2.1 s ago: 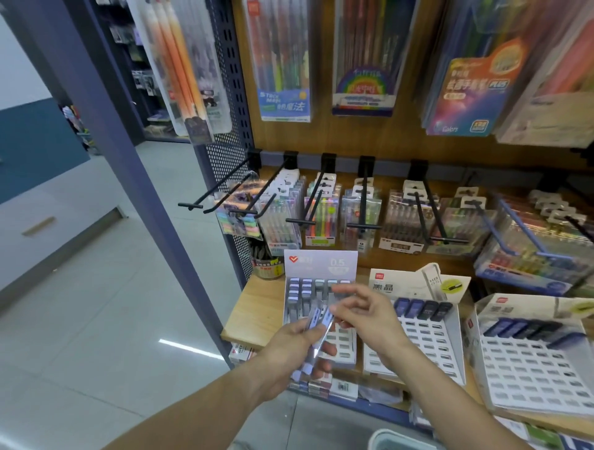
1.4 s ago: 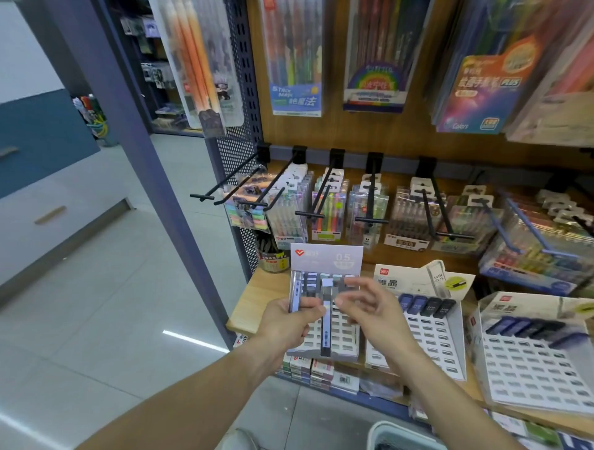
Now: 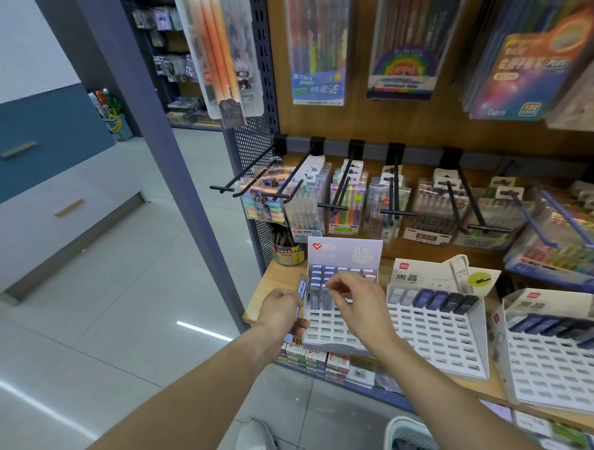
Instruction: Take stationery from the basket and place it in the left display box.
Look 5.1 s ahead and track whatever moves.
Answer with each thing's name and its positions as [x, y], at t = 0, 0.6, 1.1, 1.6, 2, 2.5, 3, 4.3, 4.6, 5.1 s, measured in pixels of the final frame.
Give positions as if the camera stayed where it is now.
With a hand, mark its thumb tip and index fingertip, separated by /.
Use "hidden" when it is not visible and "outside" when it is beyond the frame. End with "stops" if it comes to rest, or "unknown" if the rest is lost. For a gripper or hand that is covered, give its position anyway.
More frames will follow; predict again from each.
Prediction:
purple-capped pencil lead case: [301, 295] [306, 305] [321, 306] [327, 297] stops
left hand: [295, 302]/[300, 297] [316, 311]/[306, 299] [325, 305]/[319, 293] [302, 317]/[305, 279] [303, 335]/[304, 298] [306, 337]/[310, 277] [306, 337]/[310, 278] outside outside outside
right hand: [331, 293]/[327, 288] [331, 297]/[328, 284] [337, 296]/[343, 277] [331, 292]/[332, 285] [325, 295]/[324, 290] [336, 294]/[333, 280] [336, 300]/[329, 286] outside outside outside

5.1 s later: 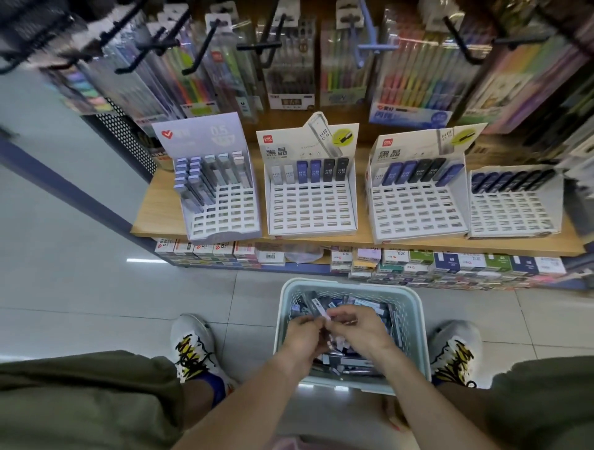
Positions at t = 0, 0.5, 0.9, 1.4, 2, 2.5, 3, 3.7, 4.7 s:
pink-capped pencil lead case: [322, 311] [296, 271] [238, 214] [247, 167] [233, 169] [234, 169] [235, 173] hidden hidden
pale blue pencil lead case: hidden hidden [229, 212] [213, 198] [205, 198] [209, 194] [206, 193] [194, 187] [196, 165]
pink-capped pencil lead case: hidden [282, 271] [209, 218] [193, 198] [185, 197] [187, 195] [181, 194] [143, 165] [167, 181]
left hand: [322, 322]/[325, 321] [294, 283]/[300, 289] [232, 224]/[235, 233] [210, 217]/[210, 216] [204, 215]/[204, 210] [207, 211]/[206, 207] [206, 205]/[202, 200] [190, 172]/[179, 177] [165, 197]/[170, 190]
right hand: [326, 328]/[324, 315] [296, 303]/[305, 274] [224, 250]/[244, 213] [252, 160]/[249, 142] [238, 169]/[227, 160] [238, 171]/[229, 151] [244, 174]/[236, 161] [206, 173]/[202, 164] [194, 159]/[190, 154]

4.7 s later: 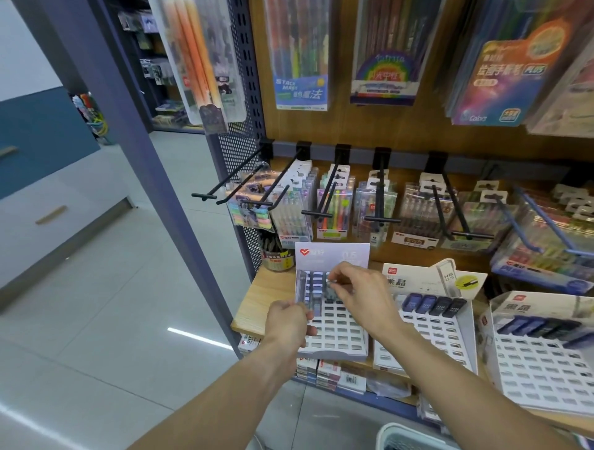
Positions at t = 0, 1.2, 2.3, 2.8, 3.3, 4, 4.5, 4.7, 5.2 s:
pink-capped pencil lead case: [302, 297] [329, 295] [359, 305] [357, 308] [350, 305] stops
left hand: [299, 313]/[298, 304] [340, 302]/[323, 285] [330, 362]/[339, 327] [317, 364]/[330, 325] [359, 352]/[371, 320] outside outside outside outside
right hand: [331, 283]/[329, 278] [345, 331]/[350, 312] [365, 306]/[365, 299] [363, 306]/[361, 300] [393, 357]/[394, 333] outside outside outside outside

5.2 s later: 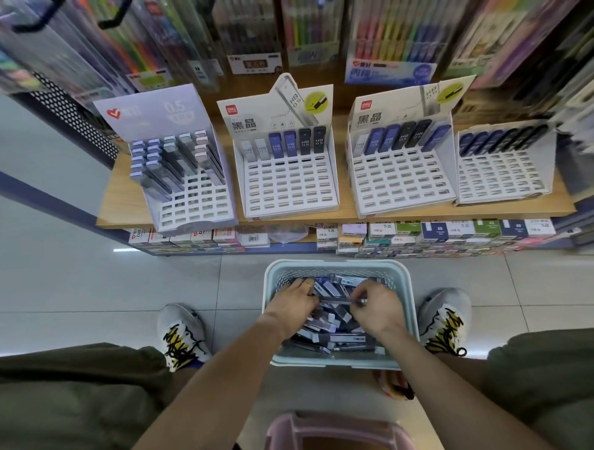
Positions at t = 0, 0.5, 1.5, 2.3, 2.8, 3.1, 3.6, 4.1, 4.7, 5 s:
pale blue pencil lead case: [342, 301] [360, 258] [155, 169] [177, 154] hidden hidden hidden hidden hidden hidden
pale blue pencil lead case: hidden hidden [137, 208] [160, 191] [157, 191] [151, 169] [151, 158] [155, 163] hidden hidden
pale blue pencil lead case: hidden hidden hidden [142, 177] [144, 176] [131, 172] [131, 166] [136, 170] [136, 187] [158, 164]
pale blue pencil lead case: hidden hidden [119, 252] [140, 237] [138, 237] [134, 236] [128, 239] [132, 240] [112, 182] [106, 172]
left hand: [300, 308]/[311, 297] [323, 279]/[321, 278] [129, 193]/[142, 201] [146, 175]/[160, 181] [149, 173]/[163, 179] [137, 170]/[152, 173] [132, 166]/[151, 180] [135, 180]/[147, 183] [143, 168]/[144, 169] [137, 173]/[142, 160]
right hand: [355, 303]/[351, 301] [369, 245]/[367, 236] [158, 146]/[152, 119] [181, 151]/[173, 140] [148, 142]/[154, 130] [150, 138]/[150, 121] [157, 157]/[147, 145] [159, 157]/[150, 147] [127, 146]/[141, 139] [172, 140]/[154, 122]

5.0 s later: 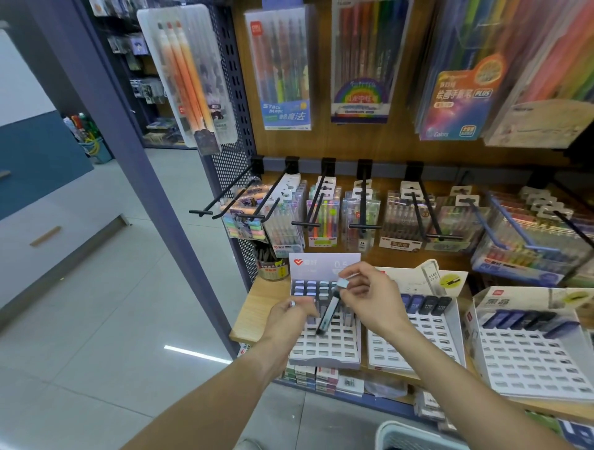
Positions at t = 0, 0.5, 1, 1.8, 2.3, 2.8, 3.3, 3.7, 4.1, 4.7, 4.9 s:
pale blue pencil lead case: [292, 306] [302, 338] [310, 332] [332, 307] [325, 311] [322, 312] [325, 315] hidden hidden hidden hidden
left hand: [316, 313]/[318, 302] [309, 302]/[316, 298] [311, 309]/[323, 294] [309, 331]/[316, 290] [300, 334]/[310, 297] [300, 337]/[314, 297] [306, 340]/[319, 293] [374, 404]/[384, 375] outside outside outside
right hand: [344, 292]/[341, 280] [341, 303]/[338, 296] [340, 301]/[335, 295] [340, 297]/[338, 289] [330, 307]/[327, 302] [325, 305]/[320, 300] [334, 312]/[318, 298] [426, 426]/[425, 413] outside outside outside

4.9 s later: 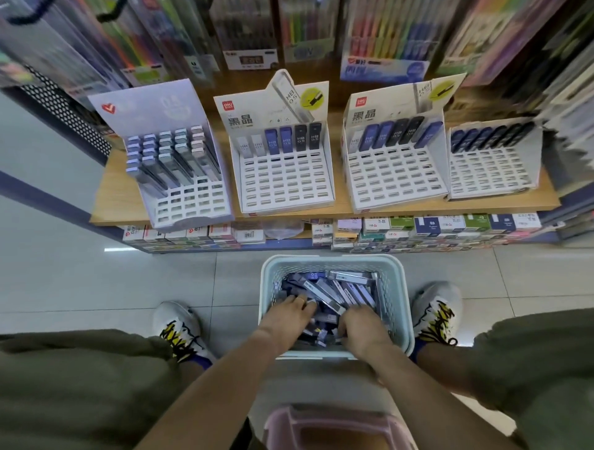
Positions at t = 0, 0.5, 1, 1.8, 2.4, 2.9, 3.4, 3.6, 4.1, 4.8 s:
pale blue pencil lead case: hidden [346, 293] [343, 268] [151, 177] [147, 183] [135, 190] [136, 183] [135, 168] [174, 168] hidden
pale blue pencil lead case: hidden hidden [310, 262] [133, 169] [79, 165] [112, 175] [131, 167] [121, 166] [124, 186] [136, 184]
bunch of translucent pencil lead cases: hidden hidden [296, 259] [111, 177] [67, 182] [90, 184] [108, 182] [106, 177] [104, 181] [118, 185]
left hand: [287, 319]/[310, 297] [317, 307]/[311, 303] [322, 265]/[325, 263] [142, 177]/[160, 163] [88, 163]/[110, 159] [128, 182]/[128, 173] [139, 179]/[143, 174] [129, 175]/[134, 170] [124, 193]/[142, 189] [137, 190]/[154, 190]
right hand: [348, 334]/[342, 330] [364, 296]/[352, 291] [342, 262]/[343, 246] [139, 161]/[138, 108] [182, 200]/[168, 192] [133, 224]/[153, 211] [135, 152]/[124, 127] [135, 137]/[127, 119] [179, 165]/[170, 156] [122, 151]/[130, 133]

